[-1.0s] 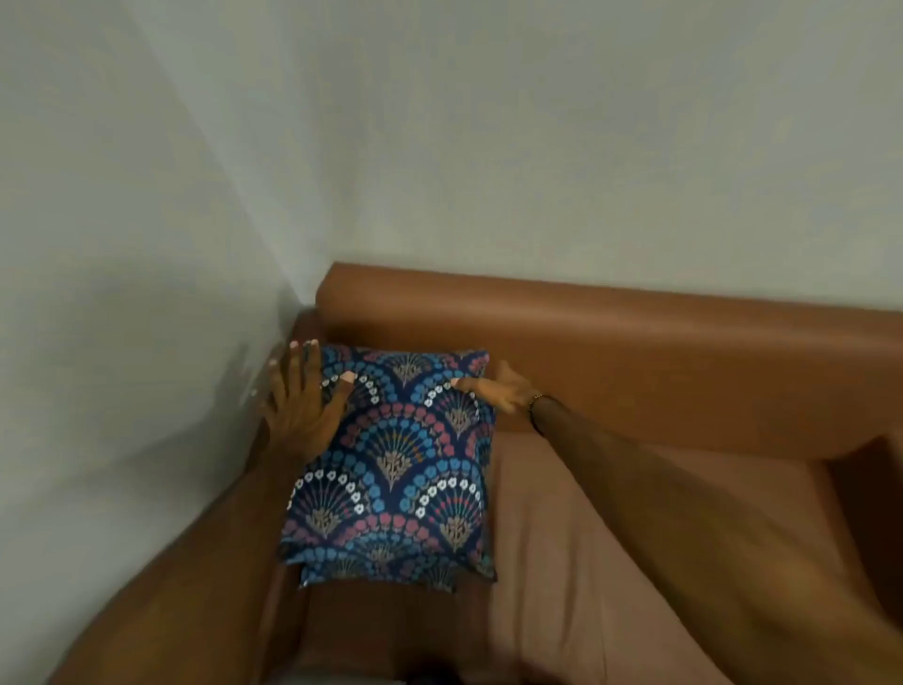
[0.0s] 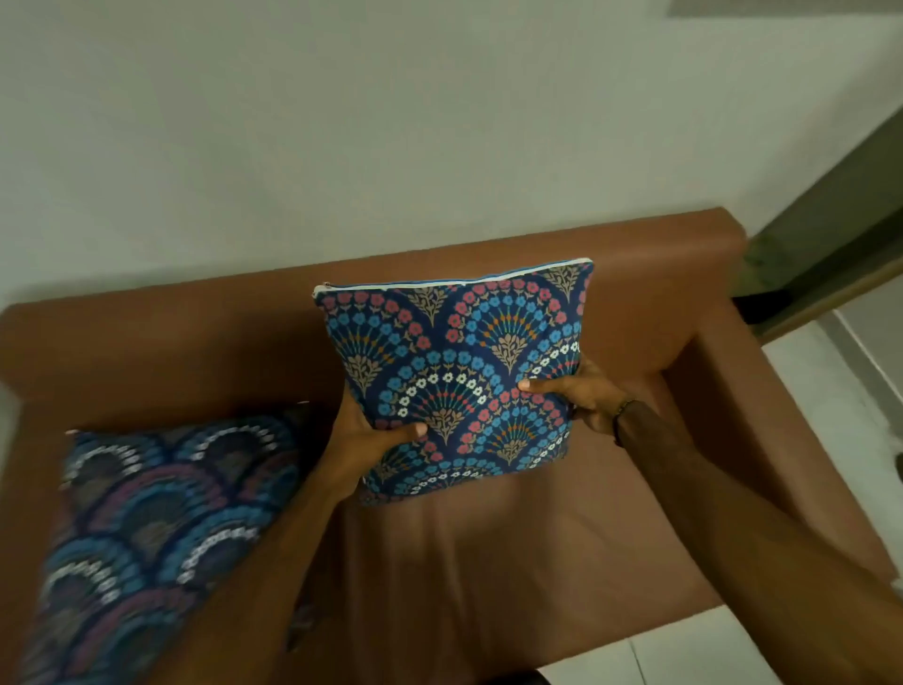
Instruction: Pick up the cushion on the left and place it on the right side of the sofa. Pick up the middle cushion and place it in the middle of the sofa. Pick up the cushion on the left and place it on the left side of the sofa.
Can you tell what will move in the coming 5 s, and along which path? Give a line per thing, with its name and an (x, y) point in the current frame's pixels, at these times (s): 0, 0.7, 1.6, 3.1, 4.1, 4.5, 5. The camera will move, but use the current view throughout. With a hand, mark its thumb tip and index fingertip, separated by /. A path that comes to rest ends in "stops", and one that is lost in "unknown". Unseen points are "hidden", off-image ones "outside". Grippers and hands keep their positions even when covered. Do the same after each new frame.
blue fan-patterned cushion: (459, 381) (640, 359) stops
blue fan-patterned cushion: (169, 544) (169, 544) (169, 544) (430, 398) (472, 399) stops
blue fan-patterned cushion: hidden hidden hidden (234, 528) (172, 546) (154, 453) (162, 461)
left hand: (426, 432)/(379, 371) (616, 405)/(576, 366) (260, 439)/(228, 417) (393, 435)/(365, 408) (162, 505)/(131, 508) (128, 491)/(78, 466) (178, 506)/(143, 523)
right hand: (521, 386)/(531, 357) (678, 372)/(688, 362) (333, 442)/(370, 442) (479, 424)/(498, 383) (206, 521)/(241, 496) (210, 485)/(246, 431) (272, 492)/(288, 459)

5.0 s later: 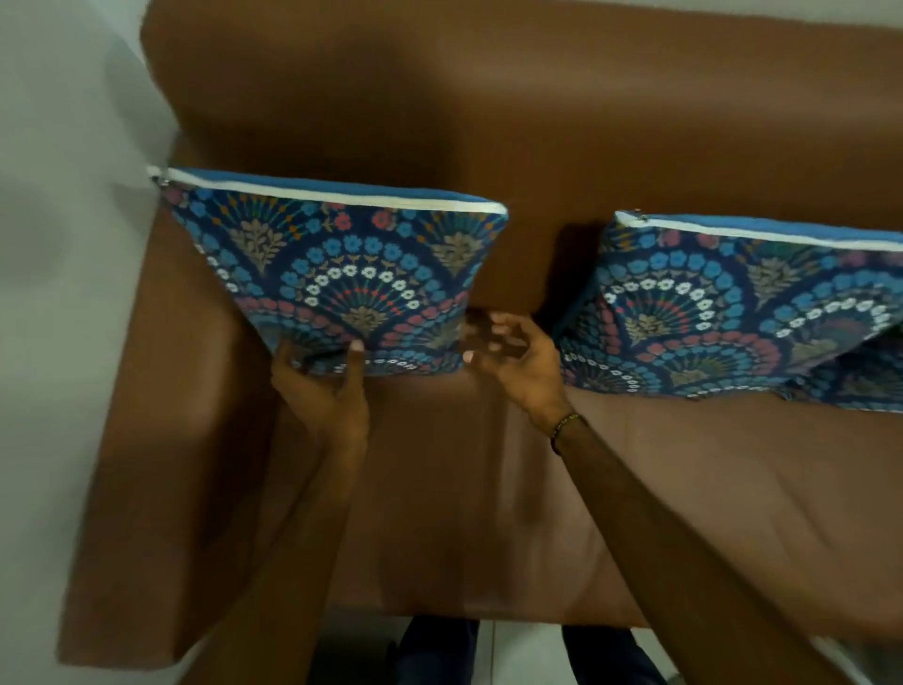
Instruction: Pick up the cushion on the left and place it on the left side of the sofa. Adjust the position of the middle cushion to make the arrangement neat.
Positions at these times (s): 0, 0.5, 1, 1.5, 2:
blue fan-patterned cushion: (854, 379) (854, 379) (854, 379) (854, 379) (839, 323)
blue fan-patterned cushion: (734, 308) (686, 307) (694, 307) (735, 300) (837, 308)
left hand: (362, 344)/(308, 350) (669, 353)/(582, 289) (655, 346)/(598, 306) (709, 374)/(673, 371) outside
right hand: (471, 361)/(490, 324) (812, 370)/(875, 324) (781, 360)/(827, 303) (810, 383)/(822, 345) outside

